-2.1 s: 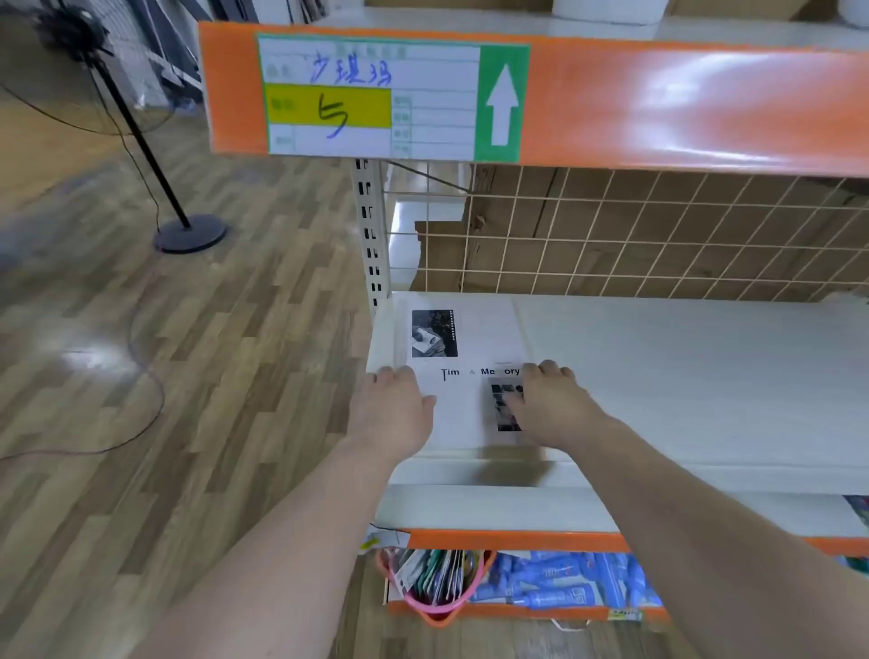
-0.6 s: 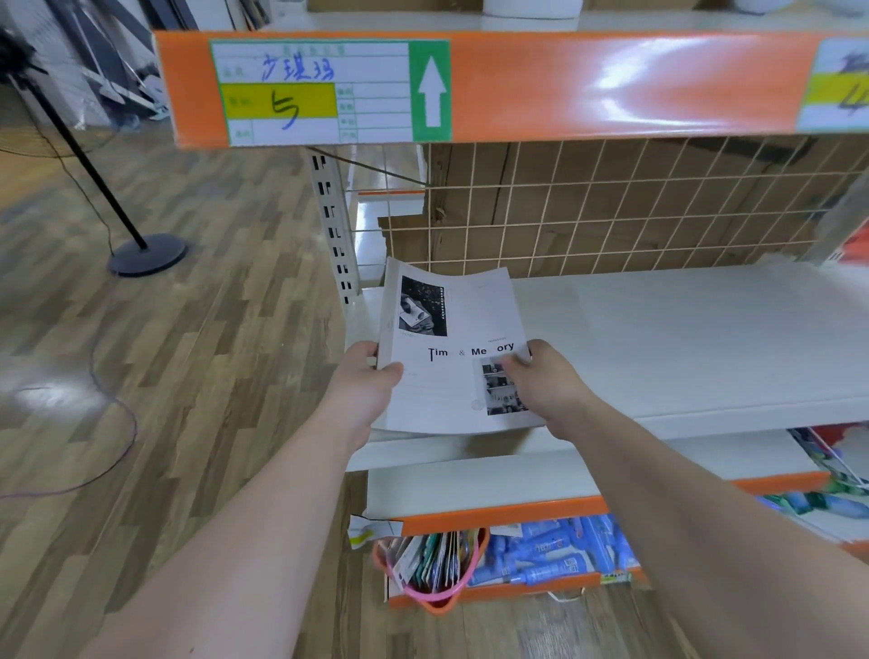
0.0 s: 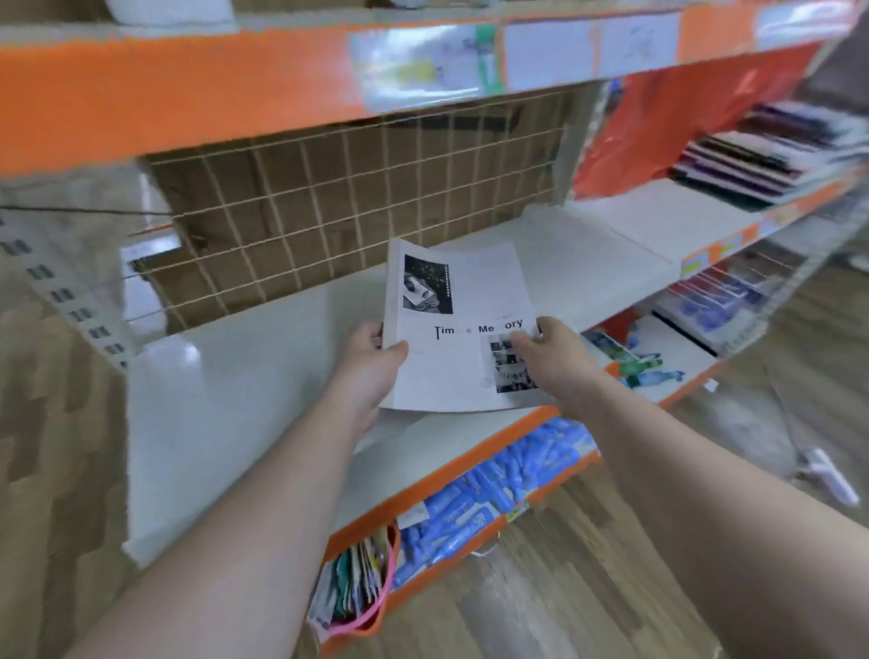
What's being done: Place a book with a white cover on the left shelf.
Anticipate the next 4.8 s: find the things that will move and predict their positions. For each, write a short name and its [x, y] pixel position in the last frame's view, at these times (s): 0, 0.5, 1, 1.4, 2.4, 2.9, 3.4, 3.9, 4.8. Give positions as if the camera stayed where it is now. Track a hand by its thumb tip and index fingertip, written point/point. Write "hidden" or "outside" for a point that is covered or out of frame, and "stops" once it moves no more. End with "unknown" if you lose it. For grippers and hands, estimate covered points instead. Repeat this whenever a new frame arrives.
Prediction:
white Time & Memory book: [460, 330] [675, 307] [764, 276] [810, 236] [840, 156] [859, 138] [868, 127] [833, 127] [814, 137]
left hand: [403, 344]/[399, 332] [615, 308]/[610, 295] [706, 271]/[705, 261] [755, 232]/[751, 223] [800, 154]/[798, 151] [829, 138]/[822, 135] [839, 127]/[832, 125] [816, 134]/[818, 127] [806, 149]/[795, 149]
right hand: [517, 328]/[518, 338] [733, 322]/[724, 331] [822, 296]/[807, 299] [862, 257]/[857, 256] outside outside outside [850, 128]/[845, 128] [833, 130]/[815, 130]

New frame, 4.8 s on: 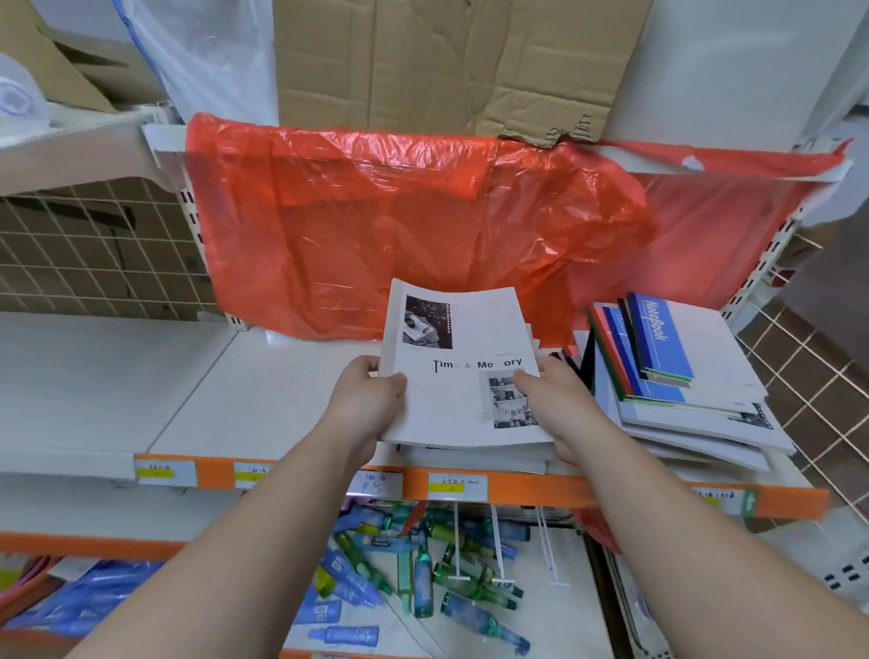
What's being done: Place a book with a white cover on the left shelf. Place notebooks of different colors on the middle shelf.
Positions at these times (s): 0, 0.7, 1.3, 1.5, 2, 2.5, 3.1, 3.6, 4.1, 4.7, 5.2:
white Time & Memory book: [462, 365] [196, 415] [13, 446] outside outside [41, 382] [72, 387] [71, 386] [69, 385] [52, 357] [52, 357]
left hand: [398, 377]/[397, 370] [56, 483]/[55, 474] outside outside outside outside outside outside outside outside/[10, 345] [123, 411]/[151, 367]
right hand: [517, 369]/[507, 357] [218, 408]/[207, 409] outside outside outside outside [9, 379]/[37, 382] [4, 381]/[42, 379] outside/[35, 382] outside/[55, 362] [142, 418]/[196, 388]

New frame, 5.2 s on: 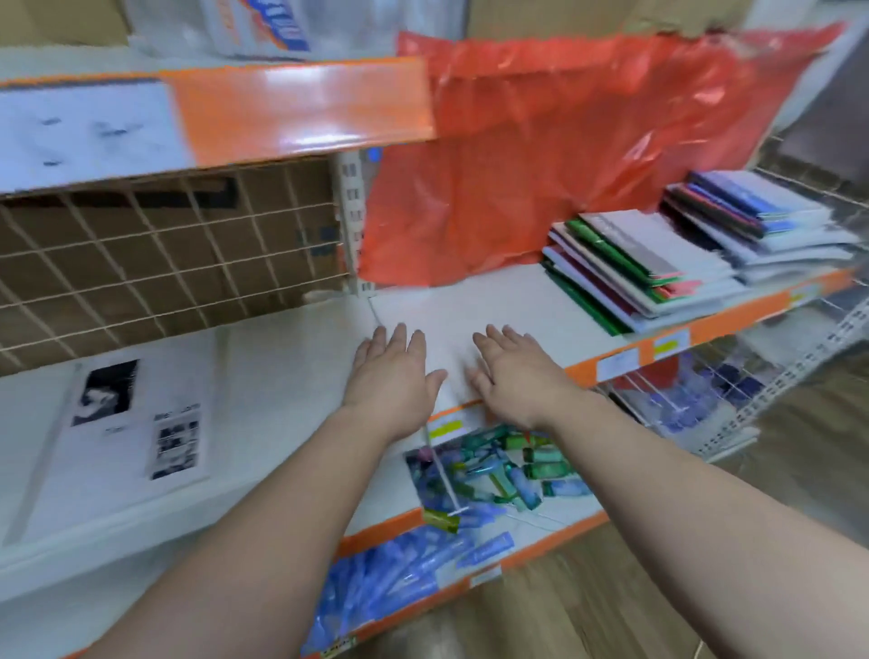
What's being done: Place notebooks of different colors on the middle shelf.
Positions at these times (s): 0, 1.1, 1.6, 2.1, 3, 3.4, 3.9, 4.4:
gray-striped notebook: [648, 242] [648, 242] [649, 248] [596, 258] hidden hidden hidden hidden
pink-striped notebook: hidden hidden hidden [697, 231] [629, 242] [604, 262] [598, 267] hidden
green-striped notebook: hidden hidden hidden hidden [706, 226] [696, 226] [713, 220] [618, 258]
left hand: [440, 367]/[416, 326] [620, 260]/[589, 235] [615, 277]/[576, 258] [602, 263]/[615, 256] [570, 246]/[578, 250] [566, 273]/[561, 260] [556, 279]/[553, 265] [564, 276]/[564, 264]
right hand: [469, 364]/[477, 328] [641, 255]/[639, 236] [650, 263]/[650, 262] [633, 271]/[618, 268] [616, 275]/[599, 267] [647, 271]/[642, 265] [662, 255]/[639, 246] [636, 265]/[632, 249]

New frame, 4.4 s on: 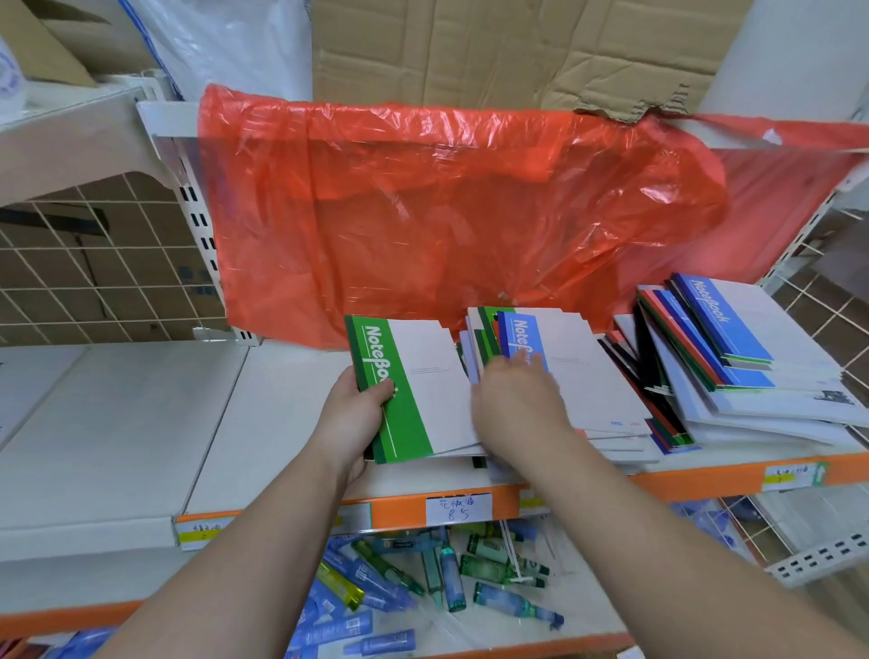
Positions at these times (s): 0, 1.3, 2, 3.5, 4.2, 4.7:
blue-topped bunch of notebooks: [568, 370] [537, 281] [554, 295] [340, 409] [335, 410] [332, 407]
left hand: [391, 383]/[395, 367] [486, 294]/[489, 275] [502, 308]/[494, 293] [321, 407]/[300, 410] [319, 402]/[296, 408] [377, 401]/[364, 359]
right hand: [488, 389]/[502, 365] [563, 314]/[560, 303] [574, 320]/[569, 310] [380, 404]/[399, 405] [377, 399]/[397, 401] [393, 404]/[409, 372]

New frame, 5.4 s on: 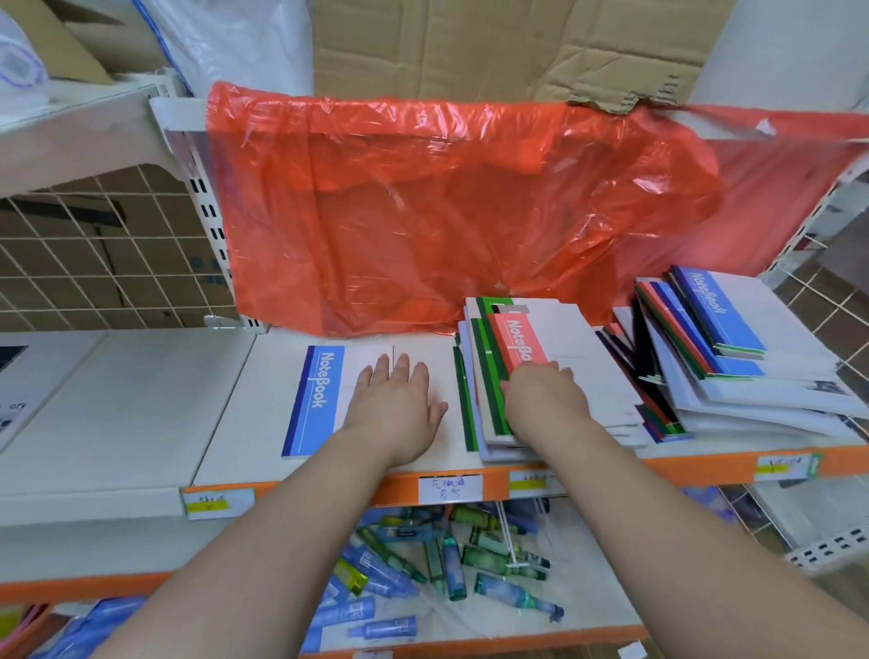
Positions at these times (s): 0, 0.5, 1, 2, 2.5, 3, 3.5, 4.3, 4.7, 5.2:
pink-striped notebook: [557, 361] [465, 324] [425, 362] [382, 419] [383, 418] [374, 426] [376, 427] hidden hidden hidden
gray-striped notebook: hidden [564, 352] [564, 351] [420, 364] [419, 365] [445, 419] hidden hidden hidden hidden
green-striped notebook: hidden hidden hidden [546, 345] [519, 339] [411, 363] [381, 352] [530, 203] hidden hidden
pink-topped bunch of notebooks: hidden hidden hidden hidden hidden [546, 357] [449, 352] [533, 295] [546, 309] [544, 307]
left hand: [442, 398]/[419, 359] [435, 324]/[445, 351] [389, 354]/[394, 332] [392, 360]/[404, 337] [392, 355]/[403, 337] [391, 357]/[398, 340] [384, 331]/[401, 333] [496, 288]/[496, 273] [512, 306]/[509, 296] [499, 322]/[498, 299]
right hand: [519, 398]/[534, 376] [477, 355]/[469, 339] [532, 386]/[548, 367] [525, 391]/[526, 380] [501, 372]/[491, 351] [520, 393]/[531, 375] [434, 380]/[429, 358] [557, 310]/[561, 301] [566, 330]/[571, 310] [563, 340]/[566, 318]

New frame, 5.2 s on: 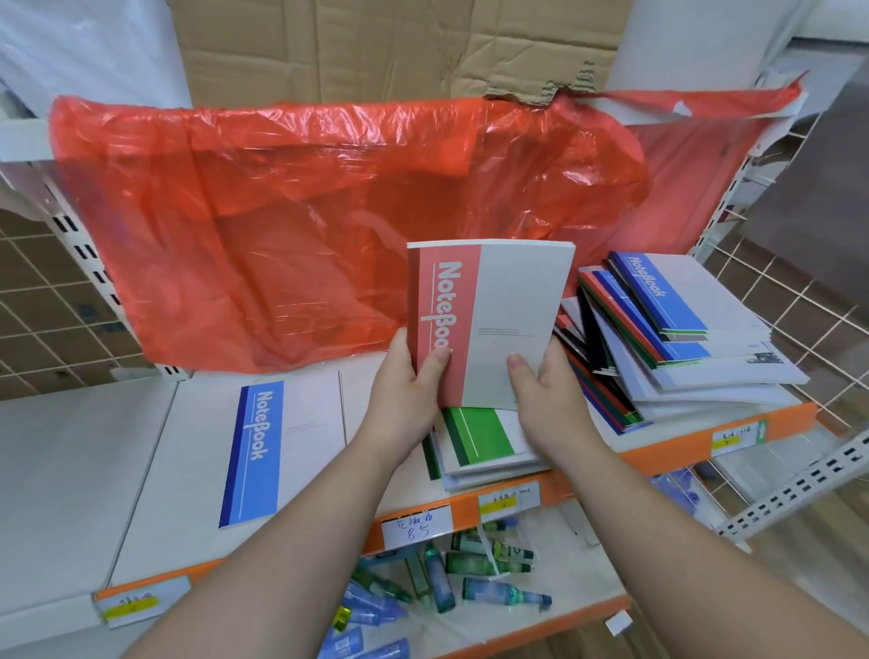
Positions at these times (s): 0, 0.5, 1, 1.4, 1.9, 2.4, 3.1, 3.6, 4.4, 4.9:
pink-topped bunch of notebooks: [486, 323] [289, 374] [271, 442] [272, 443] [273, 441] [265, 443] [274, 446] stops
green-striped notebook: [496, 433] [496, 433] [496, 433] [496, 433] [496, 433] [496, 433] [496, 433] [452, 374] [427, 343] [432, 315]
left hand: [441, 343]/[437, 317] [258, 386]/[259, 390] [248, 441]/[222, 465] [244, 444]/[225, 462] [245, 442]/[228, 461] [237, 434]/[221, 451] [385, 416]/[361, 372] [370, 395]/[359, 407] [393, 363]/[399, 339] [376, 348]/[383, 336]
right hand: [512, 352]/[512, 328] [350, 378]/[354, 362] [324, 434]/[327, 444] [325, 429]/[343, 431] [329, 431]/[347, 432] [321, 424]/[340, 418] [428, 406]/[456, 371] [453, 411]/[437, 391] [491, 351]/[477, 346] [481, 360]/[468, 352]

